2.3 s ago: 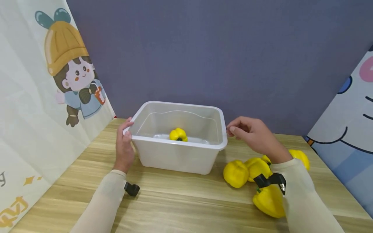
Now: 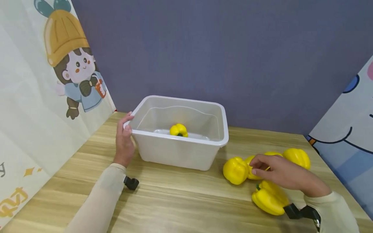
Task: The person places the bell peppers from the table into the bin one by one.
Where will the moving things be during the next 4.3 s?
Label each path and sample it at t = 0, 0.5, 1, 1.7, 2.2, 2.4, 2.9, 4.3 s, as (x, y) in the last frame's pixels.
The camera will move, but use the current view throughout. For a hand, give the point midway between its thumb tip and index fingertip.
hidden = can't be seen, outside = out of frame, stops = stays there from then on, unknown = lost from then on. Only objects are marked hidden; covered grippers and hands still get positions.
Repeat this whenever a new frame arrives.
yellow bell pepper: (270, 198) (270, 198) (272, 192) (267, 185) (260, 183) (261, 183) (261, 183) (256, 172)
left hand: (129, 121) (125, 122) (132, 120) (136, 118) (136, 118) (135, 118) (135, 118) (138, 117)
right hand: (252, 171) (256, 190) (263, 182) (261, 175) (257, 172) (256, 172) (253, 178) (248, 165)

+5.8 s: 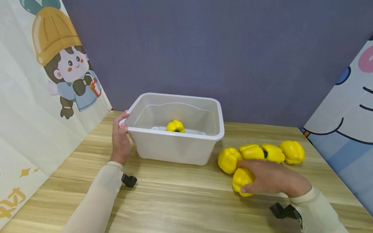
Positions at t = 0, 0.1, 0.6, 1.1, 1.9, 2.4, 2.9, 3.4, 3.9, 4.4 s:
yellow bell pepper: (245, 182) (245, 182) (247, 181) (248, 179) (249, 173) (249, 169) (250, 164) (250, 161) (250, 158) (251, 157)
right hand: (241, 181) (242, 180) (243, 179) (244, 177) (247, 171) (249, 165) (250, 160) (251, 157) (252, 154) (253, 153)

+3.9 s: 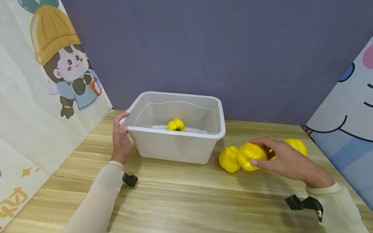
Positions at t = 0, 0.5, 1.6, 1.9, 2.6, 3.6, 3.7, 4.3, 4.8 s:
yellow bell pepper: (252, 157) (252, 156) (253, 148) (253, 147) (254, 146) (253, 144) (253, 145) (251, 144) (250, 143)
right hand: (253, 152) (255, 152) (257, 142) (258, 141) (259, 140) (260, 137) stops

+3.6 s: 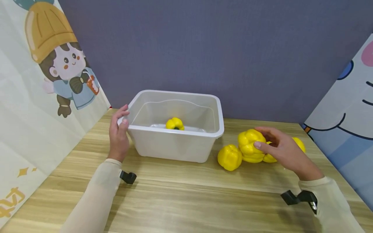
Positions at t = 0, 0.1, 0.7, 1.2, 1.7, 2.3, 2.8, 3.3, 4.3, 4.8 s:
yellow bell pepper: (252, 142) (251, 143) (250, 142) (249, 141) (250, 138) (254, 134) (259, 131) (261, 131) (252, 132) (244, 126)
right hand: (258, 136) (257, 136) (257, 135) (256, 133) (261, 129) (265, 128) (270, 126) (272, 124) (262, 126) (254, 119)

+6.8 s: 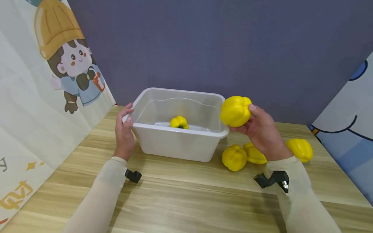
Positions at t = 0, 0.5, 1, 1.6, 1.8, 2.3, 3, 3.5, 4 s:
yellow bell pepper: (235, 111) (229, 106) (225, 104) (219, 100) (218, 98) (213, 95) (210, 93) (209, 92) (208, 90)
right hand: (245, 105) (237, 99) (233, 95) (226, 88) (224, 86) (220, 84) (216, 81) stops

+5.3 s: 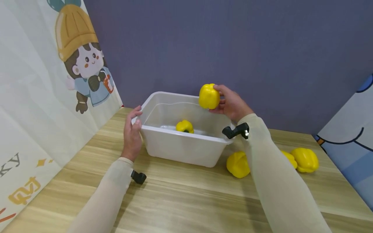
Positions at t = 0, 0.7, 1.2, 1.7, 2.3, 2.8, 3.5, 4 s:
yellow bell pepper: (210, 96) (208, 97) (207, 97) (207, 97) (204, 103) (204, 106) (206, 108) (206, 110)
left hand: (140, 116) (141, 116) (141, 116) (141, 116) (142, 116) (145, 115) (148, 113) (149, 112)
right hand: (214, 87) (213, 89) (212, 90) (210, 91) (206, 97) (205, 101) stops

